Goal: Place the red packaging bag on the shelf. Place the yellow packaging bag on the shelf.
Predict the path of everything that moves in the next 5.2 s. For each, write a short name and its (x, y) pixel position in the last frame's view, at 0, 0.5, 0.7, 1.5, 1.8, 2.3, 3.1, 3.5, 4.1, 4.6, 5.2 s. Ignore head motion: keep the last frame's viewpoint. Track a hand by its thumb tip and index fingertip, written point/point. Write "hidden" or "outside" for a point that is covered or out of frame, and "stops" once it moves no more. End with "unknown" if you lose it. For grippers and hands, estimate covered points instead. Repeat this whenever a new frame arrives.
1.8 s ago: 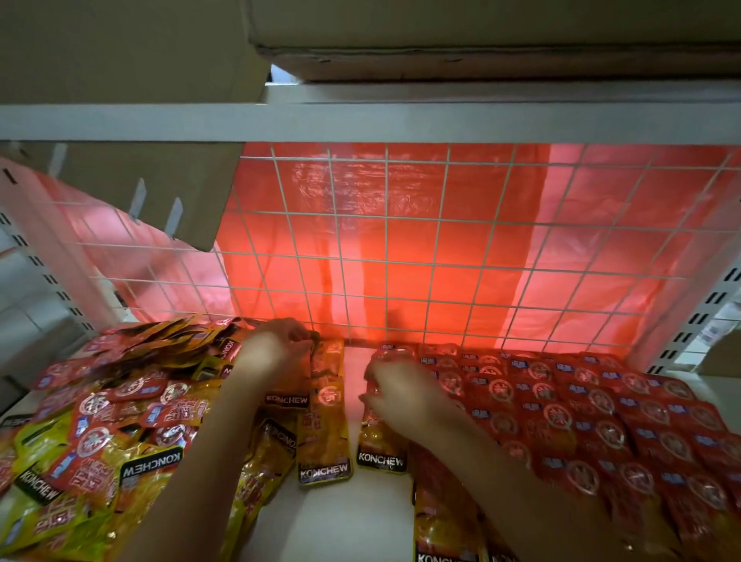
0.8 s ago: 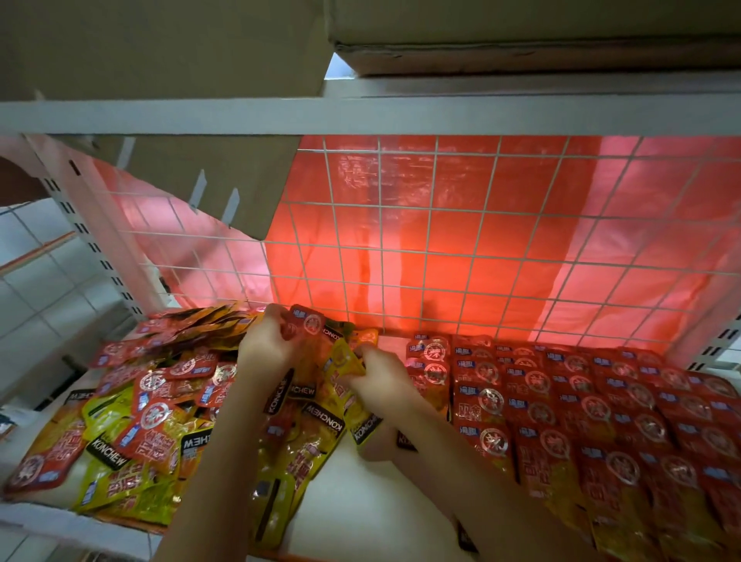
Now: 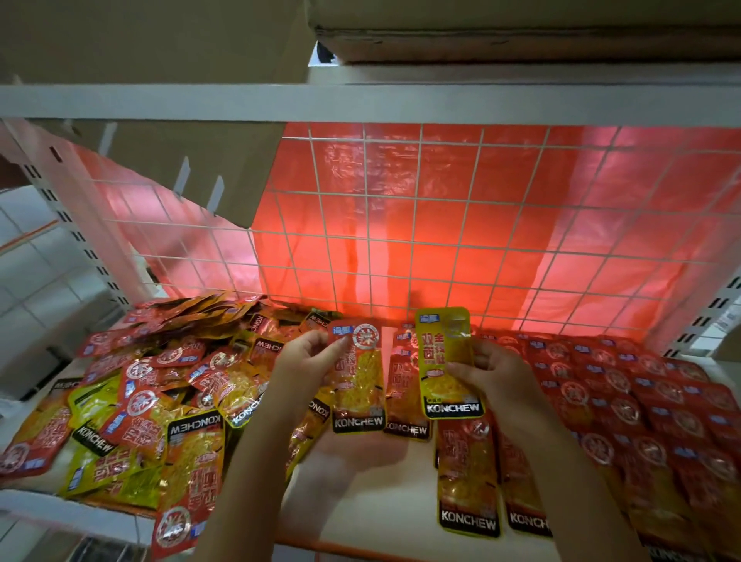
red snack packet: (358, 377) (395, 414) (403, 418) (411, 421) (410, 413) stops
yellow snack packet: (448, 363) (497, 379) (514, 376) (523, 387) (527, 385) (634, 397) outside outside outside outside outside
left hand: (348, 342)/(348, 351) (392, 376)/(395, 378) (401, 377)/(399, 367) (409, 377)/(409, 368) (408, 359)/(398, 351) (550, 365)/(544, 344) outside outside outside outside outside
right hand: (443, 366)/(443, 347) (491, 378)/(494, 368) (508, 375)/(508, 361) (521, 385)/(519, 373) (528, 384)/(523, 370) (642, 396)/(633, 392) outside outside outside outside outside

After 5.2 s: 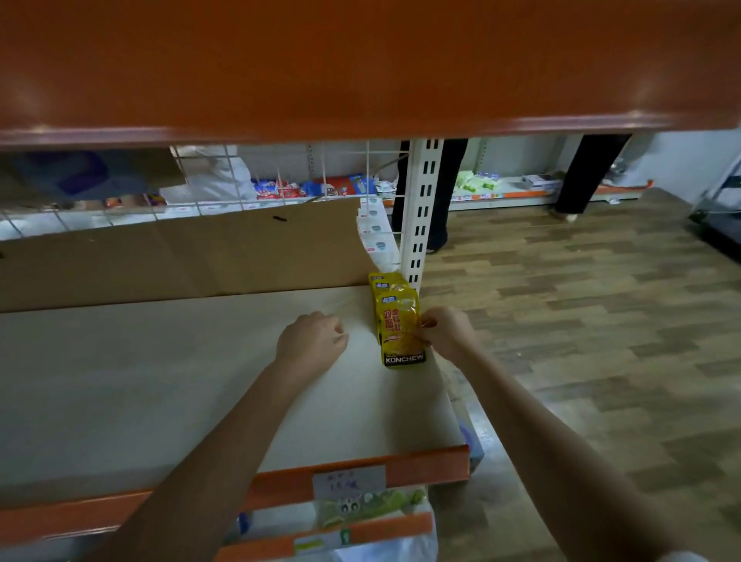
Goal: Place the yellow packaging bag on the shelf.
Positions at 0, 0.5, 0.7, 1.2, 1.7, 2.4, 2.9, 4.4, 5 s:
left hand: (342, 327)/(340, 326) (354, 327)/(352, 327) (358, 326)/(355, 324) (340, 325)/(330, 315) (177, 370)/(161, 343) outside outside outside outside
right hand: (416, 330)/(419, 333) (416, 331)/(422, 325) (415, 330)/(421, 318) (375, 319)/(373, 297) (206, 361)/(207, 328) outside outside outside outside

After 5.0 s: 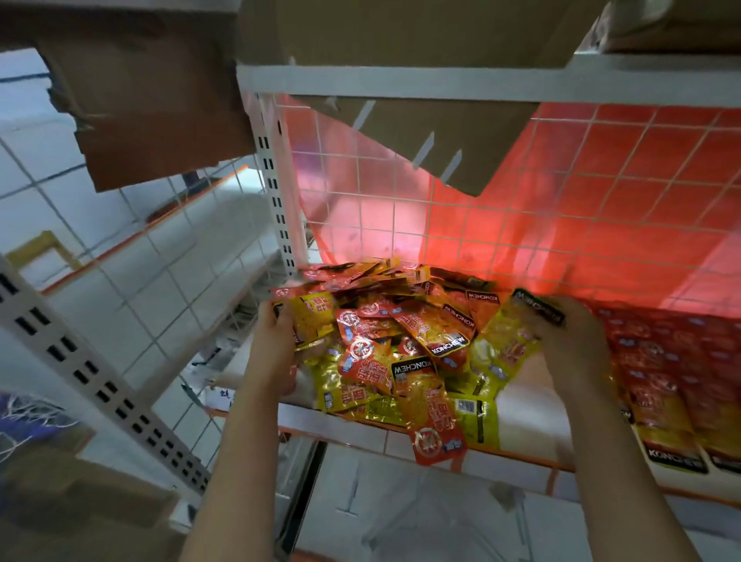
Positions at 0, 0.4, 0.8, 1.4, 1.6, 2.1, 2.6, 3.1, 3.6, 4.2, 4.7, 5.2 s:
yellow snack packet: (306, 320) (287, 289) (277, 298) (285, 304) (281, 311) (340, 321) (559, 396) outside outside hidden hidden outside
yellow snack packet: (512, 338) (445, 301) (387, 316) (360, 323) (360, 322) (399, 340) (647, 456) outside hidden hidden hidden hidden
left hand: (291, 300)/(296, 299) (281, 299)/(279, 281) (274, 306)/(270, 295) (276, 314)/(275, 316) (293, 328)/(295, 306) (337, 294)/(348, 294) (564, 337)/(563, 348) outside unknown
right hand: (513, 301)/(521, 302) (471, 289)/(477, 285) (401, 321)/(403, 310) (361, 331)/(358, 315) (359, 329)/(361, 316) (392, 350)/(389, 339) (639, 476)/(635, 454) outside unknown

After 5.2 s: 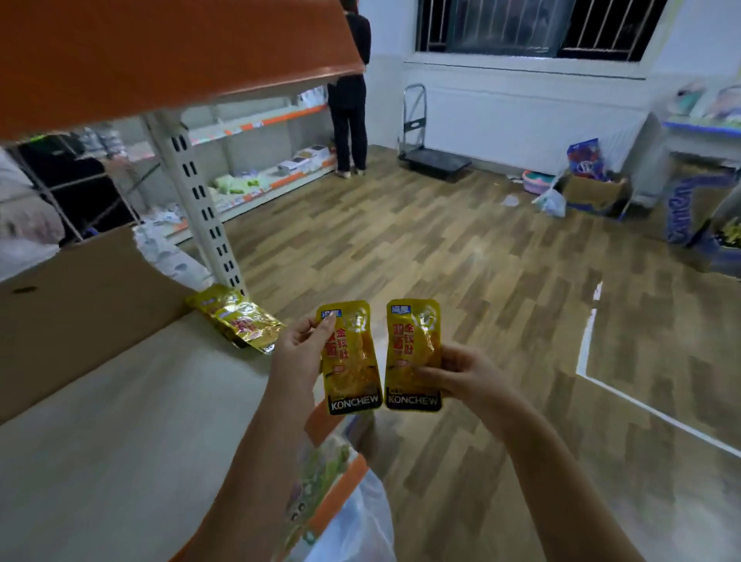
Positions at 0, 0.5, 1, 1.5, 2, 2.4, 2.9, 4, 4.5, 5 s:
yellow snack packet: (348, 357) (282, 343) (275, 347) (261, 337) (263, 341) (264, 336) (262, 337) hidden hidden hidden
yellow snack packet: (413, 355) (330, 323) (311, 336) (299, 363) (296, 369) (295, 373) (295, 371) hidden hidden hidden
left hand: (334, 315)/(338, 318) (254, 317)/(263, 321) (248, 326)/(239, 326) (241, 335)/(227, 328) (234, 337)/(225, 326) (226, 326)/(230, 312) (235, 320)/(226, 312) unknown
right hand: (417, 374)/(407, 358) (340, 332)/(325, 327) (327, 335)/(318, 340) (305, 359)/(301, 344) (291, 346)/(300, 335) (261, 325)/(262, 323) (258, 322)/(257, 305) unknown

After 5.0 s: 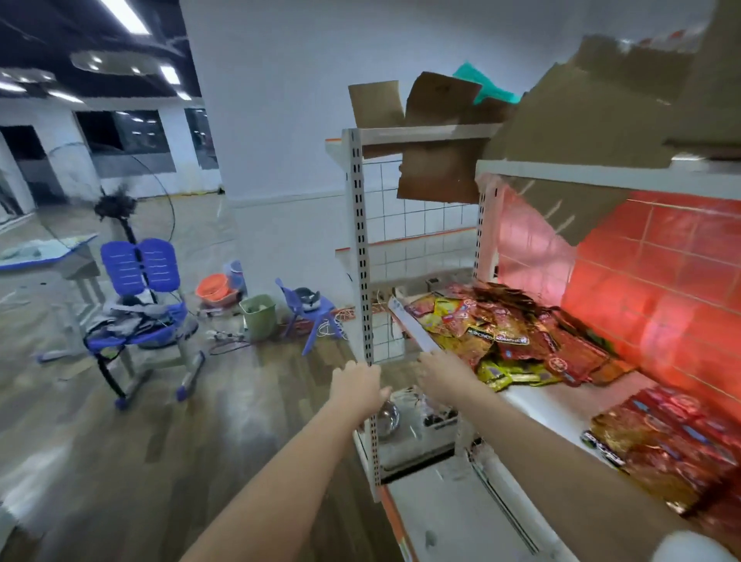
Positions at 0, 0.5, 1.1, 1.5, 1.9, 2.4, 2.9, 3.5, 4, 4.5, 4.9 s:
yellow snack packet: hidden hidden (447, 312) (441, 312) (441, 273) (441, 265) (459, 293) (467, 308) (470, 305) (486, 290) (481, 290)
red snack packet: hidden hidden hidden (452, 252) (439, 225) (420, 227) (414, 224) (413, 224) (424, 233) (433, 242) (432, 236)
left hand: (389, 384)/(372, 378) (429, 302)/(421, 305) (450, 308)/(448, 306) (448, 295)/(449, 293) (448, 257)/(449, 258) (444, 248)/(449, 248) (474, 264)/(476, 287) (482, 283)/(484, 297) (471, 302)/(483, 302) (474, 296)/(480, 286) (481, 277)/(484, 274)
right hand: (420, 373)/(423, 365) (464, 295)/(470, 287) (498, 297)/(512, 295) (500, 288)/(506, 295) (498, 270)/(493, 273) (468, 292)/(473, 281) (468, 312)/(488, 302) (480, 328)/(492, 313) (490, 326)/(506, 314) (495, 328)/(516, 319) (499, 335)/(515, 320)

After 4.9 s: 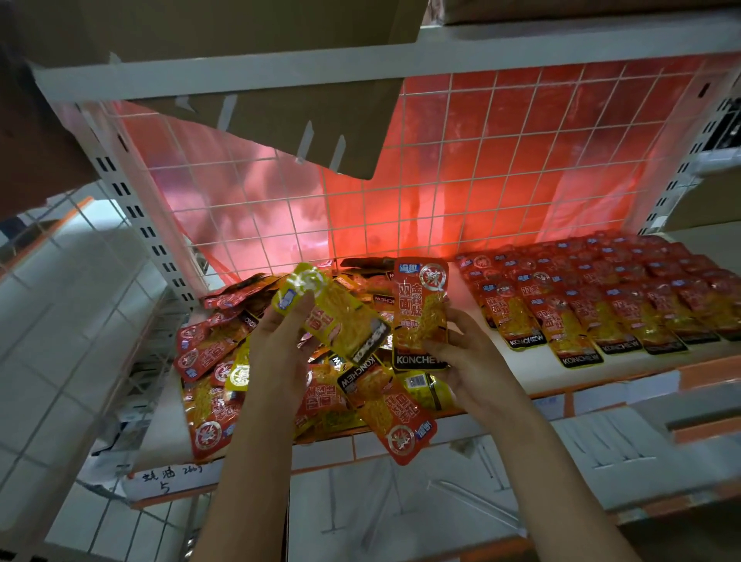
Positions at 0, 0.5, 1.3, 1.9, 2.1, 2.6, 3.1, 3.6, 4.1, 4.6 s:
yellow snack packet: (331, 313) (433, 336) (486, 323) (517, 317) (603, 323) outside outside outside outside outside
red snack packet: (420, 313) (533, 322) (603, 304) (650, 314) (650, 314) hidden hidden hidden hidden hidden
left hand: (313, 296)/(314, 289) (423, 294)/(432, 298) (480, 283)/(490, 286) (520, 278)/(522, 284) (616, 285)/(619, 290) outside outside outside outside outside
right hand: (420, 344)/(423, 311) (505, 344)/(497, 332) (529, 335)/(558, 346) (573, 327)/(573, 321) (662, 353)/(648, 326) outside outside outside outside outside

